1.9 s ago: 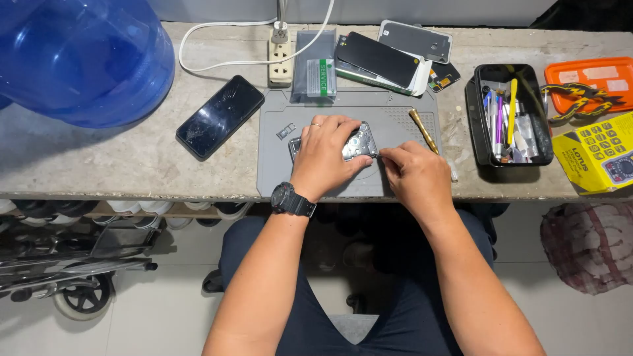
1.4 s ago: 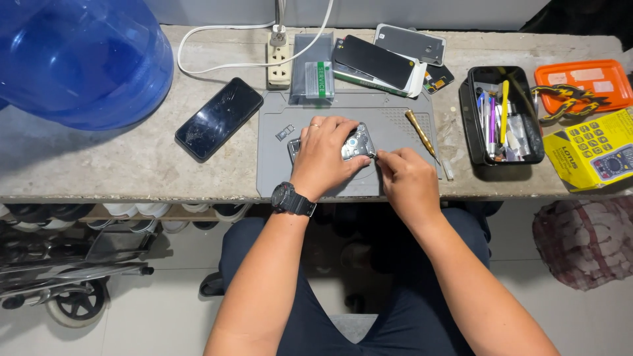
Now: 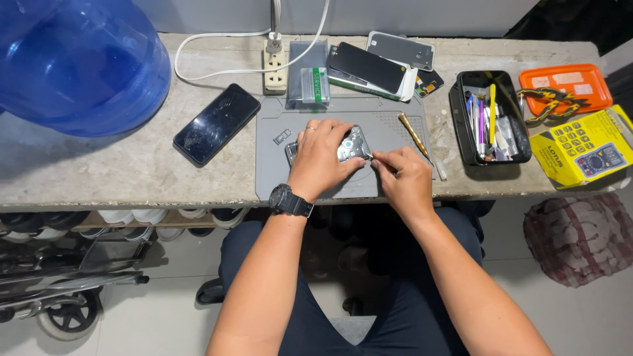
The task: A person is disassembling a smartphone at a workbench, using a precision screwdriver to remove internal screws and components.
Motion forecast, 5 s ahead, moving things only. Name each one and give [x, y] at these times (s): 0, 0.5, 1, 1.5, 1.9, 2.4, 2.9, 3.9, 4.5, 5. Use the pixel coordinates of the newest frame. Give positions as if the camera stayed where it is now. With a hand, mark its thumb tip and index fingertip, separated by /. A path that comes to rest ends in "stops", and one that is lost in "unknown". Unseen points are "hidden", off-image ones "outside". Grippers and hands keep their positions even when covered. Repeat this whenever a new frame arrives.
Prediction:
opened smartphone with exposed internals: [327, 149] [328, 149] [328, 149] [327, 148] [332, 145] [332, 144] [335, 156] stops
gold precision screwdriver: [415, 138] [415, 138] [415, 138] [415, 138] [417, 121] [402, 130] [408, 117] [377, 130] [386, 125] [383, 124]
dark metal tweezers: [375, 160] [397, 108] [398, 100] [399, 144] [399, 144] hidden hidden hidden hidden hidden
left hand: [361, 164]/[351, 128] [361, 164]/[350, 127] [360, 163]/[349, 127] [357, 163]/[351, 127] [350, 162]/[347, 123] [351, 163]/[349, 122] [362, 172]/[357, 136] [369, 149]/[378, 142] [372, 147]/[376, 144] [371, 146]/[365, 143]
right hand: [375, 160]/[373, 155] [398, 114]/[396, 110] [405, 107]/[399, 101] [409, 137]/[408, 128] [415, 128]/[414, 114] [397, 139]/[390, 129] [400, 124]/[426, 100] [364, 136]/[371, 112] [373, 128]/[377, 107] [368, 130]/[375, 106]

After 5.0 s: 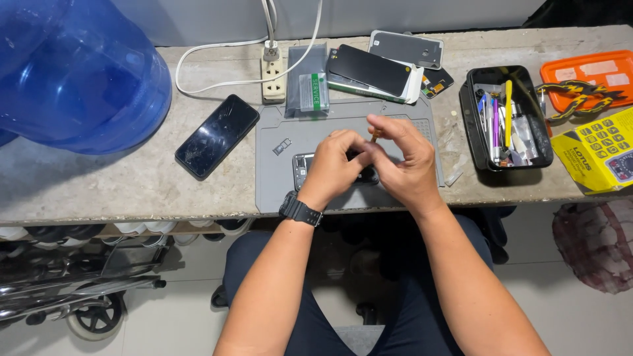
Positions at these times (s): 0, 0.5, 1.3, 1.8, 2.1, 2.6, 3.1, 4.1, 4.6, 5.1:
gold precision screwdriver: [373, 140] [376, 139] [376, 140] [379, 140] [377, 143] [391, 138] [409, 135] [381, 149] stops
dark metal tweezers: hidden hidden hidden hidden hidden hidden hidden [411, 138] [384, 163] [380, 167]
left hand: [372, 155]/[366, 152] [374, 154]/[375, 152] [376, 154]/[375, 144] [358, 145]/[362, 143] [357, 160]/[358, 161] [360, 160]/[360, 161] [359, 155]/[360, 162] [353, 149]/[359, 144] [349, 147]/[355, 139] [349, 147]/[356, 139]
right hand: [365, 140]/[370, 116] [376, 136]/[375, 114] [377, 136]/[380, 114] [376, 139]/[384, 113] [381, 137]/[389, 110] [395, 135]/[409, 103] [411, 133]/[431, 100] [411, 145]/[414, 132] [385, 165]/[376, 157] [382, 171]/[372, 164]

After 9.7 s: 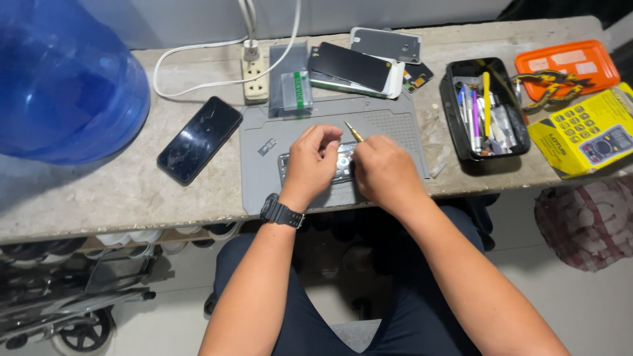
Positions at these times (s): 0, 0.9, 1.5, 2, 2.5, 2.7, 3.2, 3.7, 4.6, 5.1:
opened smartphone with exposed internals: [320, 167] [324, 165] [323, 165] [323, 164] [325, 163] [325, 162] [327, 162] [338, 146] [326, 161] [330, 156]
gold precision screwdriver: [361, 141] [361, 141] [361, 141] [361, 141] [379, 123] [381, 120] [408, 106] [387, 110] [394, 105] [388, 110]
left hand: [333, 143]/[341, 134] [331, 141]/[339, 133] [330, 143]/[338, 134] [331, 142]/[339, 133] [338, 174]/[334, 137] [336, 180]/[334, 136] [340, 169]/[334, 147] [333, 135]/[325, 121] [322, 149]/[324, 114] [334, 140]/[344, 121]
right hand: [361, 162]/[361, 162] [362, 161]/[360, 159] [380, 110]/[379, 107] [404, 117]/[405, 114] [382, 127]/[387, 127] [382, 124]/[386, 122] [394, 108]/[394, 104] [383, 114]/[376, 108] [389, 117]/[379, 107] [384, 118]/[375, 107]

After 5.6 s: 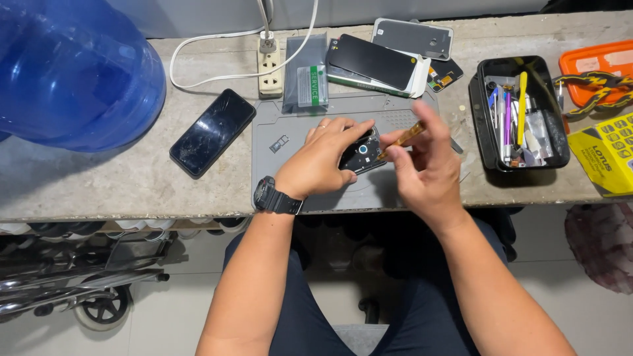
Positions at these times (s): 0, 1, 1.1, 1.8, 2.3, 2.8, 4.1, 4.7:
gold precision screwdriver: [404, 139] [380, 149] [379, 152] [372, 155] [370, 153] [364, 148] [372, 149] [375, 150]
left hand: [353, 180]/[371, 122] [355, 181]/[366, 125] [354, 181]/[365, 126] [361, 171]/[369, 157] [367, 172]/[365, 167] [378, 172]/[367, 158] [375, 172]/[375, 149] [370, 163]/[380, 154]
right hand: [393, 146]/[421, 104] [375, 153]/[381, 122] [370, 152]/[376, 123] [358, 158]/[363, 132] [361, 158]/[360, 137] [368, 152]/[358, 133] [369, 149]/[366, 130] [379, 142]/[376, 114]

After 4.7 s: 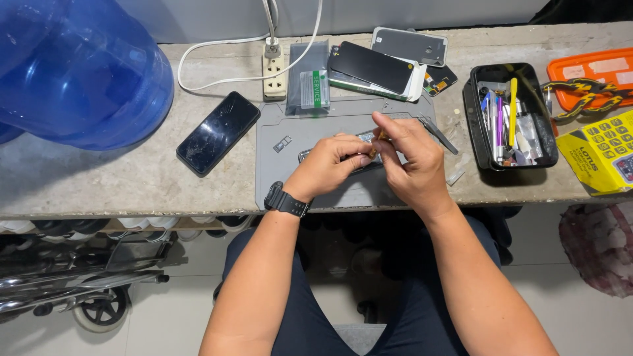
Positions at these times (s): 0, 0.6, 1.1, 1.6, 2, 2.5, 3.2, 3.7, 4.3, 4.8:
gold precision screwdriver: [375, 147] [374, 147] [370, 146] [369, 146] [366, 145] [352, 123] stops
dark metal tweezers: [439, 135] [439, 135] [439, 135] [439, 135] [439, 135] [422, 125] [370, 179] [370, 176] stops
left hand: [370, 161]/[379, 152] [370, 158]/[378, 152] [370, 161]/[380, 158] [375, 168]/[368, 152] [376, 167]/[366, 152] [365, 143]/[349, 139] stops
right hand: [379, 139]/[376, 113] [377, 140]/[376, 114] [363, 147]/[362, 128] [366, 149]/[360, 129] [370, 146]/[380, 108] [424, 131]/[424, 122] [375, 187]/[375, 179] [373, 184]/[373, 176] stops

